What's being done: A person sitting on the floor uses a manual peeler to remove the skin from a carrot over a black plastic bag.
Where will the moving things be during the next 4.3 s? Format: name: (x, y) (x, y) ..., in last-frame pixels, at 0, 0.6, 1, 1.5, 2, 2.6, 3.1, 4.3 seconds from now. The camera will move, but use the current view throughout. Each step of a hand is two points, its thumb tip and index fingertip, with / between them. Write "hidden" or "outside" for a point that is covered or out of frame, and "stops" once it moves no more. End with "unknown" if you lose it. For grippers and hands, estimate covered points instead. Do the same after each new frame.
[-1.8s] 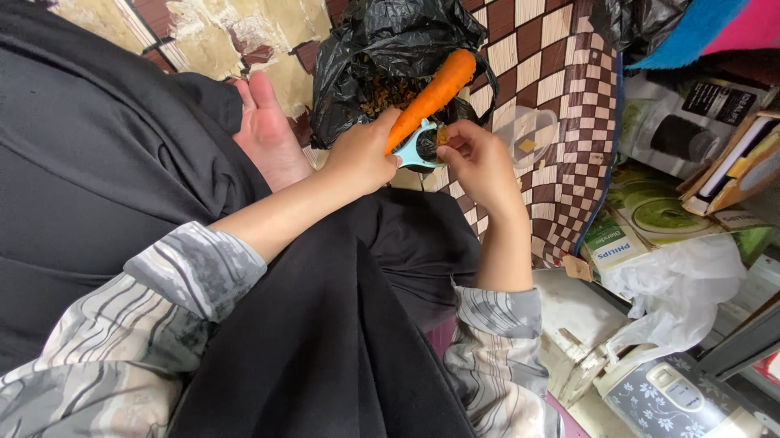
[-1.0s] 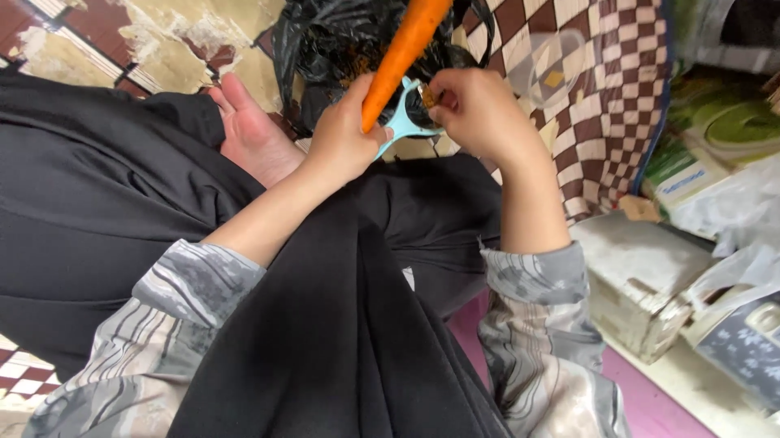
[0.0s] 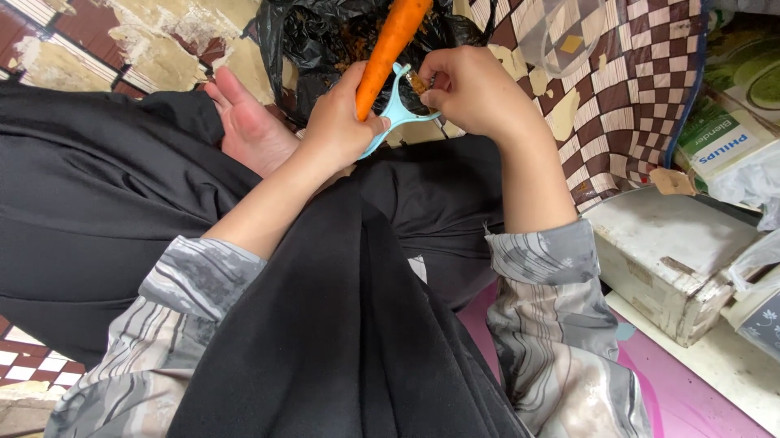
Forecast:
orange carrot: (390, 45) (389, 39) (385, 41) (385, 38) (377, 39) (365, 39) (368, 43) (362, 53)
light blue Y-shaped peeler: (396, 113) (395, 111) (397, 109) (396, 106) (393, 101) (386, 97) (388, 102) (387, 105)
left hand: (377, 125)/(370, 67) (379, 125)/(367, 68) (382, 124)/(372, 77) (390, 119)/(363, 69) (391, 115)/(361, 68) (387, 109)/(351, 66) (378, 120)/(360, 70) (389, 117)/(352, 77)
right hand: (432, 101)/(428, 85) (432, 95)/(421, 71) (456, 60)/(447, 35) (414, 70)/(414, 74) (419, 69)/(420, 67) (426, 81)/(431, 77) (439, 31)/(445, 38) (444, 58)/(433, 49)

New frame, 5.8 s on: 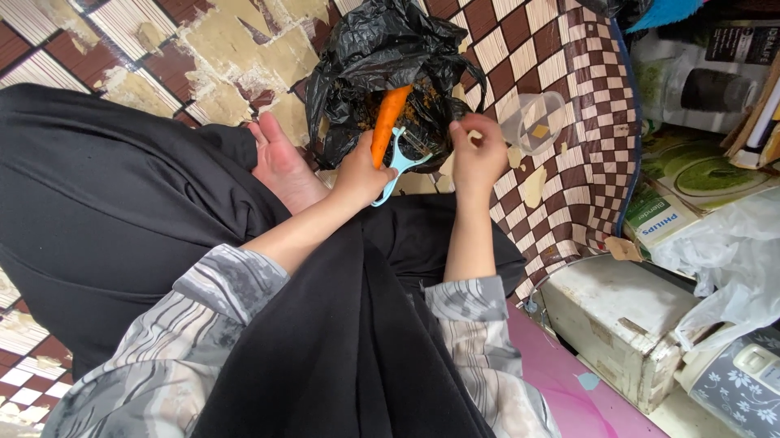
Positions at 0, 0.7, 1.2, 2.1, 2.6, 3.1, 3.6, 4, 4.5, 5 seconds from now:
right hand: (454, 125)/(460, 125) (435, 161)/(435, 155) (431, 162)/(431, 158) (432, 151)/(432, 146) (421, 153)/(422, 149) (429, 145)/(431, 140) (457, 120)/(456, 103) (461, 117)/(449, 99) (456, 110)/(469, 118) (471, 150)/(477, 138)

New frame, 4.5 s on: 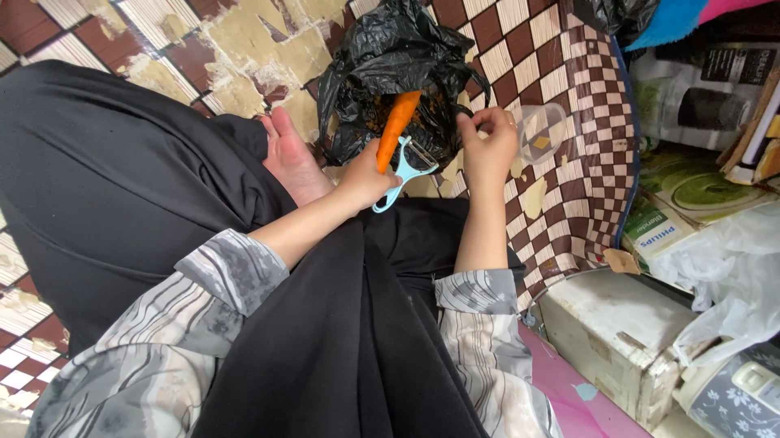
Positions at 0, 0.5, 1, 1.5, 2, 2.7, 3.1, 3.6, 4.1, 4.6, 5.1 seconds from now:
orange carrot: (395, 127) (394, 125) (391, 114) (391, 122) (405, 118) (440, 100) (451, 90) (447, 76) (439, 80) (441, 85) (447, 79)
light blue Y-shaped peeler: (403, 170) (401, 172) (403, 155) (463, 137) (454, 136) (464, 113) (492, 93) (466, 92) (467, 90) (489, 75) (464, 85)
left hand: (403, 181)/(382, 144) (397, 183)/(378, 150) (398, 170)/(376, 142) (385, 124)/(398, 144) (402, 137)/(403, 138) (424, 98)/(411, 130) (433, 96)/(421, 120) (429, 83)/(421, 103) (419, 91)/(413, 104) (419, 109)/(410, 108) (426, 83)/(406, 95)
right hand: (458, 120)/(470, 127) (472, 157)/(478, 147) (404, 162)/(402, 159) (478, 134)/(467, 134) (474, 135)/(463, 134) (472, 118)/(457, 122) (493, 105)/(478, 111) (466, 103)/(454, 109) (467, 105)/(460, 107) (489, 89)/(485, 93) (463, 102)/(464, 102)

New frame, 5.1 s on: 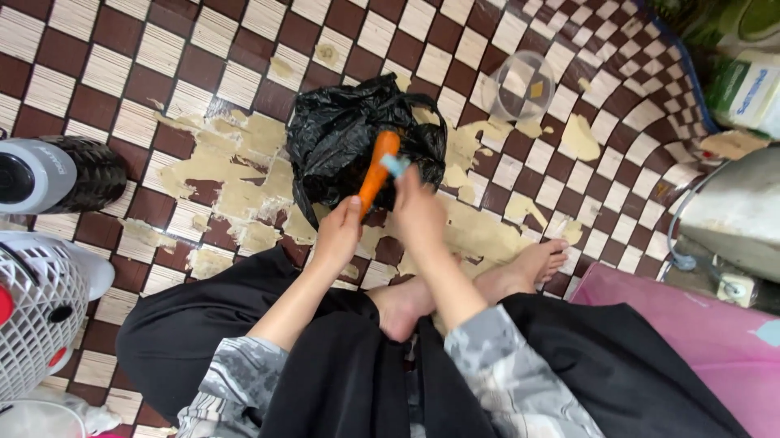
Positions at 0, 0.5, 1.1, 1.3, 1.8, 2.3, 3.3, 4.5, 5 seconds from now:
light blue Y-shaped peeler: (394, 167) (379, 187) (400, 154) (382, 187) (382, 184) (393, 158) (374, 190) (388, 179) (377, 193)
left hand: (357, 199)/(360, 205) (364, 210)/(358, 207) (366, 210)/(368, 213) (360, 210)/(362, 213) (361, 209)/(361, 211) (368, 213)/(364, 212) (363, 212)/(357, 209) stops
right hand: (400, 182)/(406, 175) (385, 200)/(393, 194) (406, 168)/(414, 163) (386, 198)/(394, 199) (388, 195)/(394, 194) (399, 171)/(406, 163) (382, 204)/(389, 200) (393, 195)/(395, 193) (384, 206)/(391, 202)

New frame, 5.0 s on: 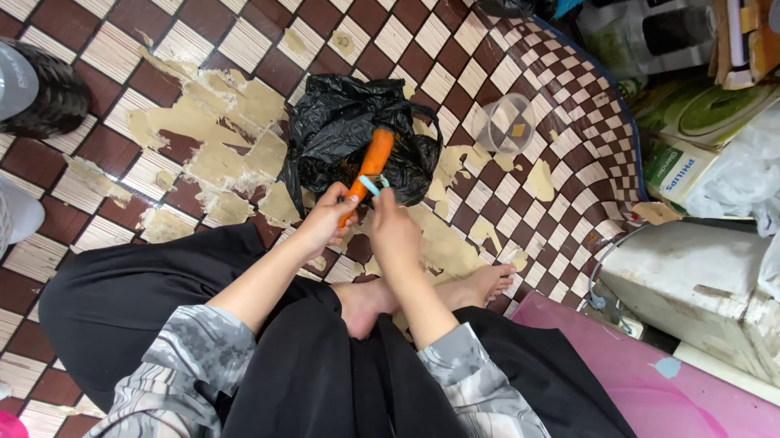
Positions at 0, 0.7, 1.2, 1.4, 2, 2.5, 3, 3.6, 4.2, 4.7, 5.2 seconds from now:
light blue Y-shaped peeler: (372, 187) (383, 171) (368, 195) (393, 165) (367, 190) (386, 169) (400, 174) (381, 173) (397, 158) (401, 153) (375, 179)
right hand: (377, 201)/(382, 200) (386, 187)/(393, 179) (371, 210)/(378, 207) (396, 179)/(403, 176) (375, 207)/(379, 201) (392, 183)/(400, 177) (400, 188)/(400, 193) (384, 192)/(385, 189) (399, 172)/(405, 167) (402, 169)/(412, 163) (379, 197)/(386, 184)

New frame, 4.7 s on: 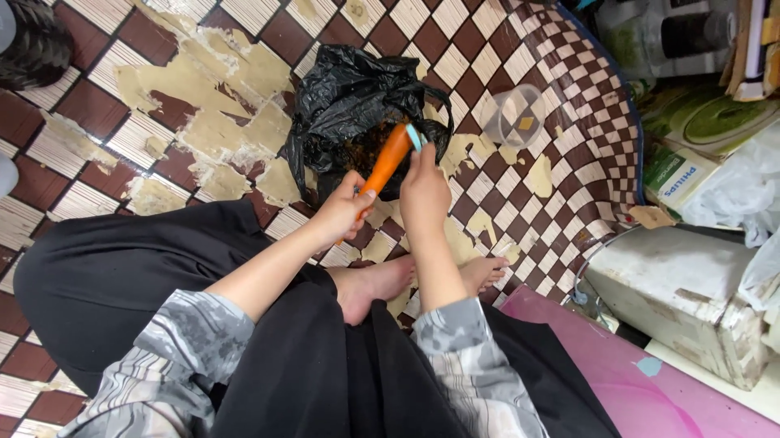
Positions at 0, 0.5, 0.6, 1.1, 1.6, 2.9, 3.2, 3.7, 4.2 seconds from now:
light blue Y-shaped peeler: (416, 139) (385, 163) (387, 162) (407, 145) (383, 164) (396, 152) (406, 148) (384, 165) (414, 132)
left hand: (370, 191)/(367, 187) (368, 192)/(359, 181) (369, 193)/(359, 183) (369, 194)/(360, 179) stops
right hand: (415, 156)/(425, 151) (387, 182)/(395, 170) (389, 179)/(395, 170) (410, 161)/(419, 153) (390, 178)/(396, 177) (404, 171)/(414, 159) (412, 165)/(417, 157) (393, 180)/(397, 181) (422, 148)/(428, 139)

